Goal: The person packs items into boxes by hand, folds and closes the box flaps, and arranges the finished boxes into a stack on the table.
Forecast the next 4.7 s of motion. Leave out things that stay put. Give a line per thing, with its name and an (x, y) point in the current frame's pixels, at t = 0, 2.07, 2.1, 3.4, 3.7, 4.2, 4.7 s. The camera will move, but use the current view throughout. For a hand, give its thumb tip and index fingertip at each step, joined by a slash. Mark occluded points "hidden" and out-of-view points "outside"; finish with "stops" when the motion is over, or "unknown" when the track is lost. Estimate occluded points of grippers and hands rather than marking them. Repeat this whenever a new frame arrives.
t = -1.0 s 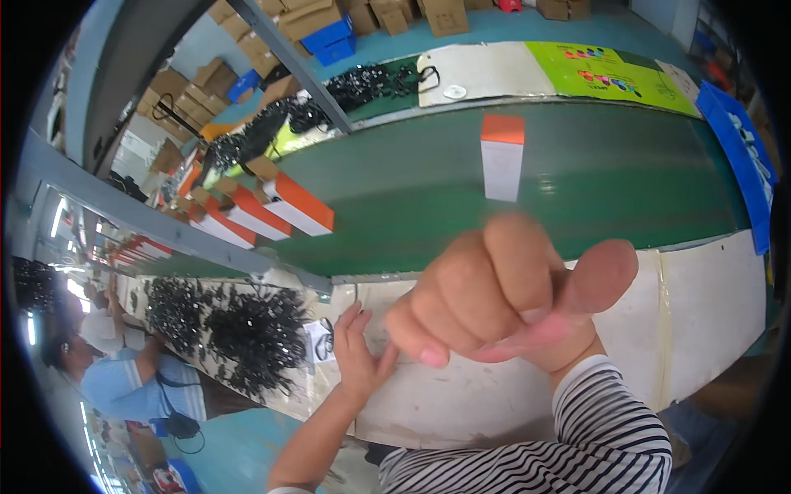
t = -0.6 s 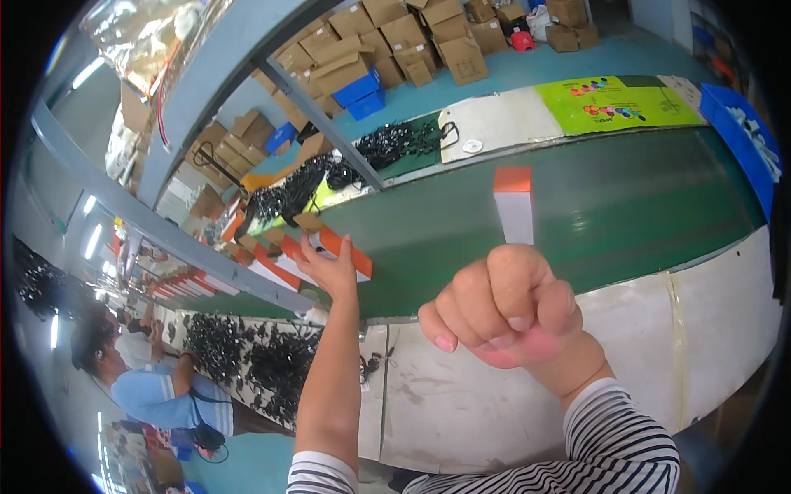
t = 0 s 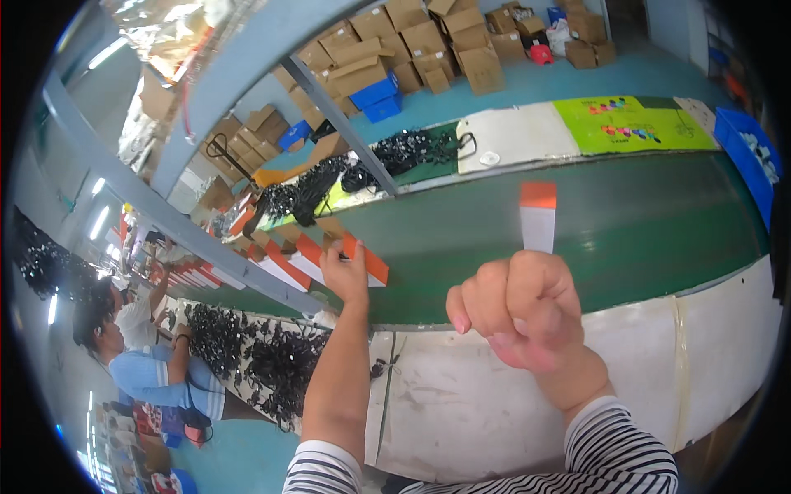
orange and white box: (365, 262) (429, 255) (428, 253) (558, 222) stops
orange and white box: (311, 258) (311, 258) (311, 258) (344, 260) (355, 251) (421, 264) (427, 259)
left hand: (360, 245)/(343, 249) (446, 256)/(428, 249) (446, 255)/(428, 247) (342, 239)/(297, 266) (360, 237)/(316, 242) (441, 263)/(413, 245) (447, 258)/(412, 244)
right hand: (534, 320)/(524, 323) (432, 272)/(423, 247) (432, 272)/(422, 247) (422, 313)/(406, 275) (409, 284)/(401, 242) (420, 259)/(415, 231) (426, 263)/(415, 240)

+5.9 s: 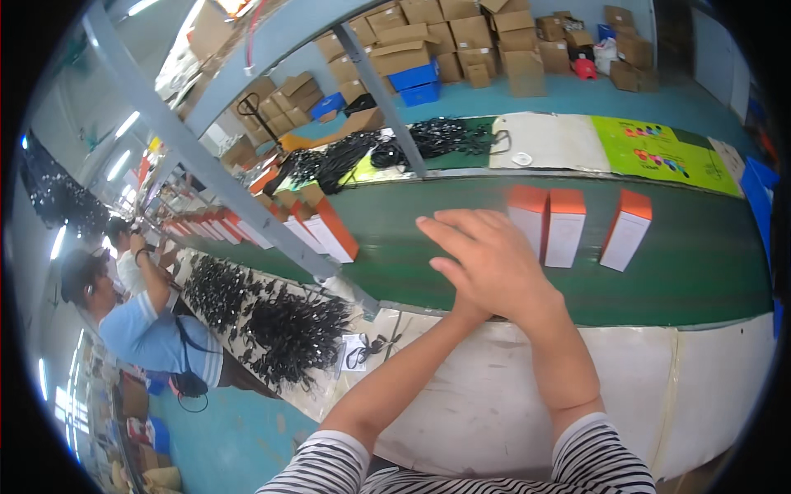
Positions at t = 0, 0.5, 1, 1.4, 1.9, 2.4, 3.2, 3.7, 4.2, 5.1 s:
orange and white box: (625, 230) (625, 230) (625, 230) (625, 230) (625, 230) (625, 230) (625, 230) (625, 230) (625, 230) (715, 368)
orange and white box: (565, 227) (565, 227) (565, 227) (565, 227) (565, 227) (565, 227) (565, 227) (565, 227) (565, 227) (698, 378)
orange and white box: (526, 220) (559, 219) (559, 219) (559, 219) (559, 219) (559, 219) (559, 219) (559, 219) (559, 219) (671, 381)
orange and white box: (330, 230) (330, 230) (330, 230) (343, 237) (424, 252) (440, 266) (434, 251) (423, 251) (523, 219) (655, 389)
left hand: (491, 299)/(473, 267) (449, 346)/(437, 318) (454, 349)/(445, 326) (457, 347)/(447, 324) (447, 350)/(428, 316) (446, 259)/(407, 233) (452, 253)/(411, 233) (453, 264)/(428, 245) (538, 241)/(508, 213) (640, 414)/(632, 366)
right hand: (441, 263)/(425, 226) (420, 284)/(409, 258) (387, 252)/(398, 217) (349, 230)/(363, 192) (430, 257)/(448, 214) (432, 237)/(439, 234) (432, 253)/(422, 237) (427, 270)/(407, 248) (689, 228)/(713, 221) (698, 376)/(724, 364)

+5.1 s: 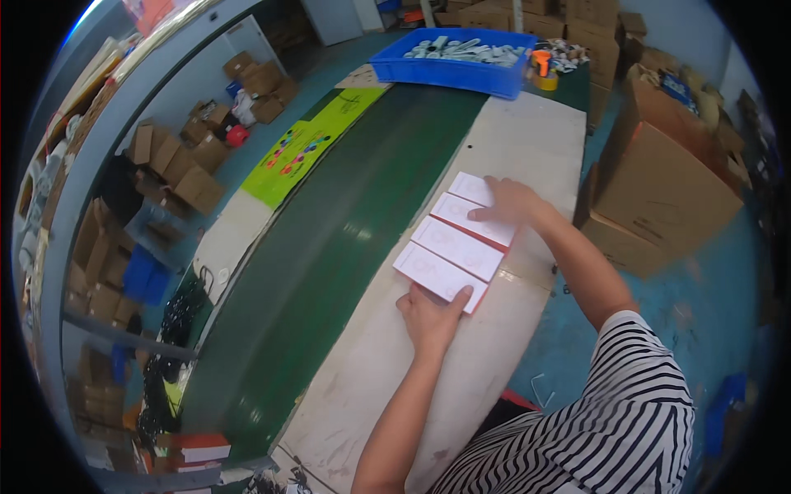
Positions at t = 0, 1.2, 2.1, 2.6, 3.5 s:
orange and white box: (480, 193) (502, 175) stops
orange and white box: (471, 219) (481, 196) (488, 195) stops
orange and white box: (457, 248) (461, 243) (464, 231) (461, 219) (441, 278)
orange and white box: (439, 277) (437, 279) (442, 273) (453, 248) (436, 295)
left hand: (466, 290)/(422, 282) (467, 275)/(403, 273) (452, 285)/(418, 278) (481, 284)/(449, 252) outside/(443, 476)
right hand: (472, 216)/(487, 178) (491, 217)/(494, 203) (491, 258)/(487, 235) (523, 357)/(519, 352) (490, 401)/(483, 396)

